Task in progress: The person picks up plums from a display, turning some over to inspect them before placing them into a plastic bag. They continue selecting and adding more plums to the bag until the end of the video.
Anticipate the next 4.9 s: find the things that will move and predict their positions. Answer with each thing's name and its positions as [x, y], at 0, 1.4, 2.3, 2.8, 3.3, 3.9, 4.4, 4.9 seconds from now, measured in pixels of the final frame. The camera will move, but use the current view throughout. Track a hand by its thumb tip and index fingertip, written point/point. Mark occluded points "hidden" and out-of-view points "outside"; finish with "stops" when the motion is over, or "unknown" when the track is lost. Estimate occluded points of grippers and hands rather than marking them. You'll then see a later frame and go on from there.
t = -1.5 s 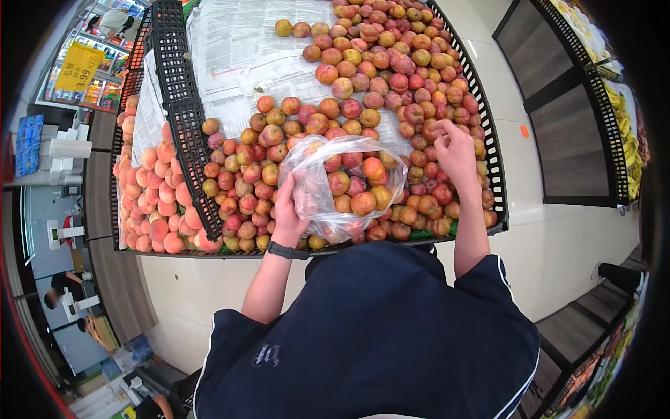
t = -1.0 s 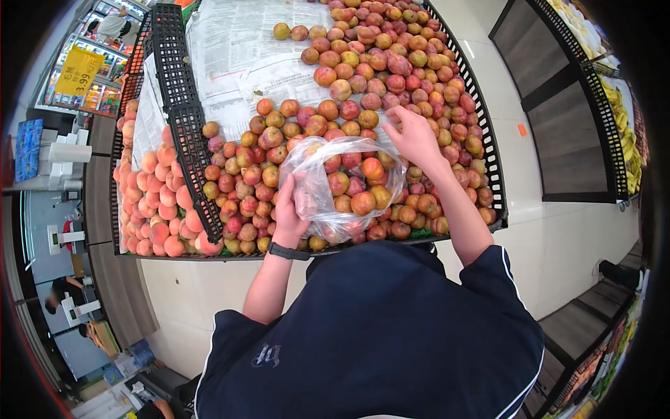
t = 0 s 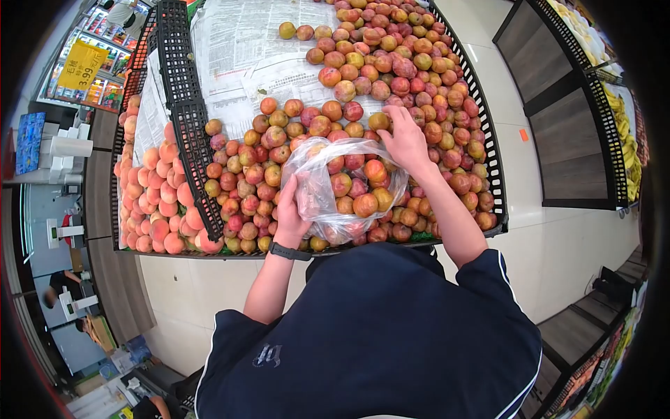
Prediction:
yellow-brown plum: [379, 122] [381, 108] stops
red plum: [395, 104] [391, 130] [359, 173] [359, 172] [357, 172] [358, 172] [358, 173] hidden
red-brown plum: [353, 111] [353, 111] [353, 111] [353, 111] [353, 111] [353, 111] [392, 130] [360, 171]
right hand: [382, 130]/[385, 113] [393, 146]/[388, 116] [365, 184]/[360, 158] [449, 141]/[447, 137] [385, 131]/[391, 128] [359, 129]/[367, 114] [399, 140]/[391, 121] [364, 189]/[363, 163]

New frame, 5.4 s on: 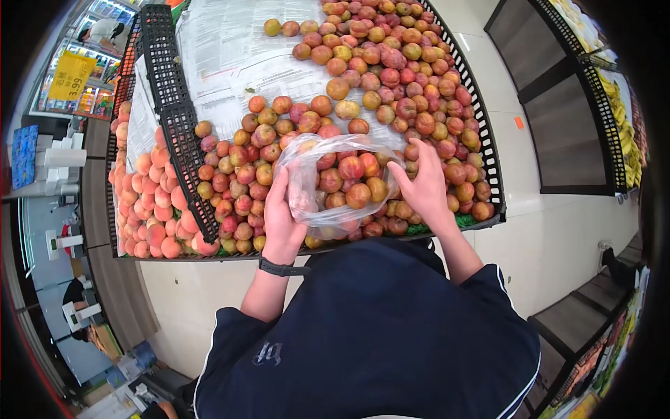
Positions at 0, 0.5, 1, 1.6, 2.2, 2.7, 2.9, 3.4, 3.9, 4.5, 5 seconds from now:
orange and yellow plum: [425, 124] [425, 124] [423, 124] [406, 131] [395, 159] [326, 189] [325, 192] [322, 198] [322, 199] [322, 200] hidden
right hand: [397, 163]/[408, 146] [453, 132]/[448, 128] [416, 134]/[430, 110] [412, 144]/[403, 115] [402, 171]/[390, 146] [333, 201]/[319, 171] [325, 199]/[318, 178] [422, 132]/[419, 124] [386, 129]/[384, 103] [393, 138]/[402, 111] [387, 146]/[399, 120]

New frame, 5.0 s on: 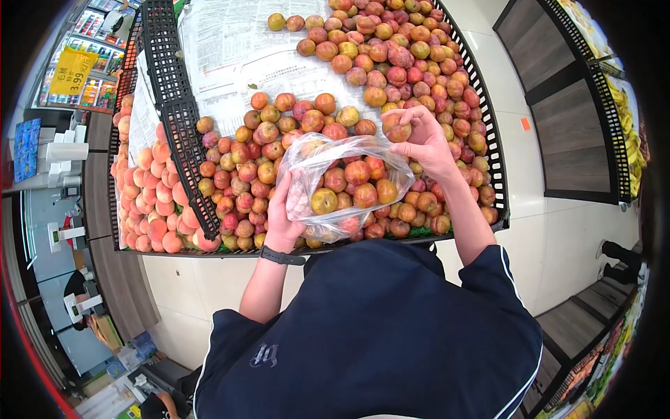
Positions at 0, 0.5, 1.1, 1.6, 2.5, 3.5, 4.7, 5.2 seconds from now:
red and green plum: [397, 127] [399, 128] [338, 186] [330, 199] [323, 202] hidden hidden hidden
right hand: [392, 149]/[404, 123] [396, 151]/[403, 110] [346, 199]/[341, 174] [406, 176]/[409, 166] [439, 160]/[436, 165] [429, 128]/[430, 125] [405, 135]/[400, 108] [419, 131]/[399, 98]

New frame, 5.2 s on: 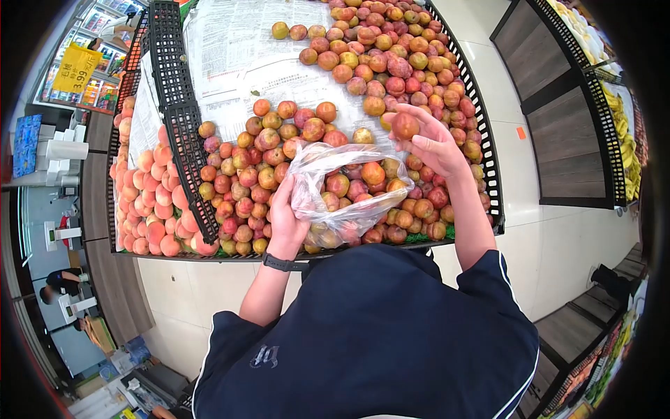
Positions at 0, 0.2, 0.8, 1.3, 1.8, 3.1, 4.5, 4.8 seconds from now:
dark red plum: [405, 126] [409, 132] [352, 180] [360, 180] [359, 179] hidden hidden hidden
pale yellow plum: [362, 136] [362, 136] [362, 136] [362, 136] [363, 130] [339, 180] [353, 192] [354, 191]
dusky red plum: hidden hidden [409, 120] [409, 120] [409, 120] [409, 120] [410, 121] [423, 116]
right hand: [417, 138]/[398, 108] [413, 146]/[398, 115] [359, 192]/[353, 174] [397, 133]/[384, 120] [379, 137]/[365, 119] [367, 173]/[364, 159] [411, 132]/[406, 109] [425, 131]/[425, 101]

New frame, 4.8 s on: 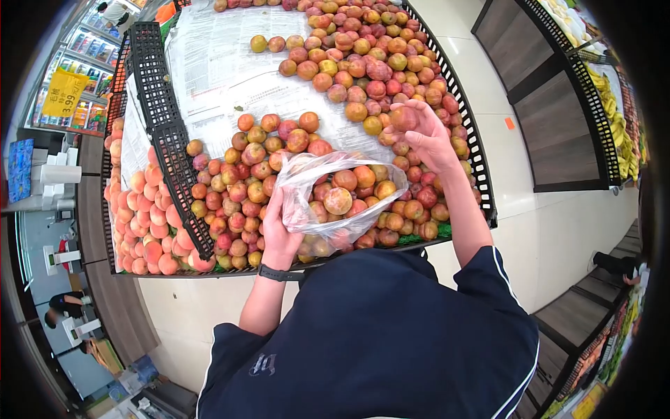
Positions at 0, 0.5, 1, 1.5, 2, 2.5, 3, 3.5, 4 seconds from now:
dusky red plum: [403, 118] [389, 156] [368, 193] [362, 194] [362, 195] hidden hidden hidden hidden
right hand: [406, 133]/[405, 103] [391, 170]/[384, 141] [377, 206]/[367, 184] [388, 182]/[385, 171] [385, 178]/[382, 172] [339, 215]/[342, 175] [339, 218]/[332, 184] [339, 217]/[332, 187] [337, 204]/[335, 180]

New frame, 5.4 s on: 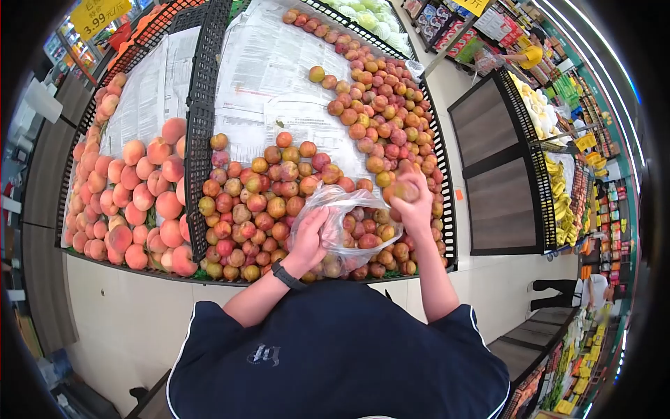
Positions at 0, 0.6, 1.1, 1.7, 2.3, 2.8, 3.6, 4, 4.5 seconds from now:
pale yellow plum: [398, 193] [339, 141] hidden hidden hidden hidden hidden hidden hidden
yellow-orange plum: hidden hidden hidden hidden hidden hidden hidden [390, 198] [398, 184]
right hand: [390, 199]/[395, 183] [340, 166]/[334, 148] [371, 160]/[364, 147] [362, 245]/[375, 222] [359, 251]/[373, 229] [358, 256]/[368, 237] [385, 199]/[395, 181] [385, 207]/[390, 184] [401, 163]/[396, 173]

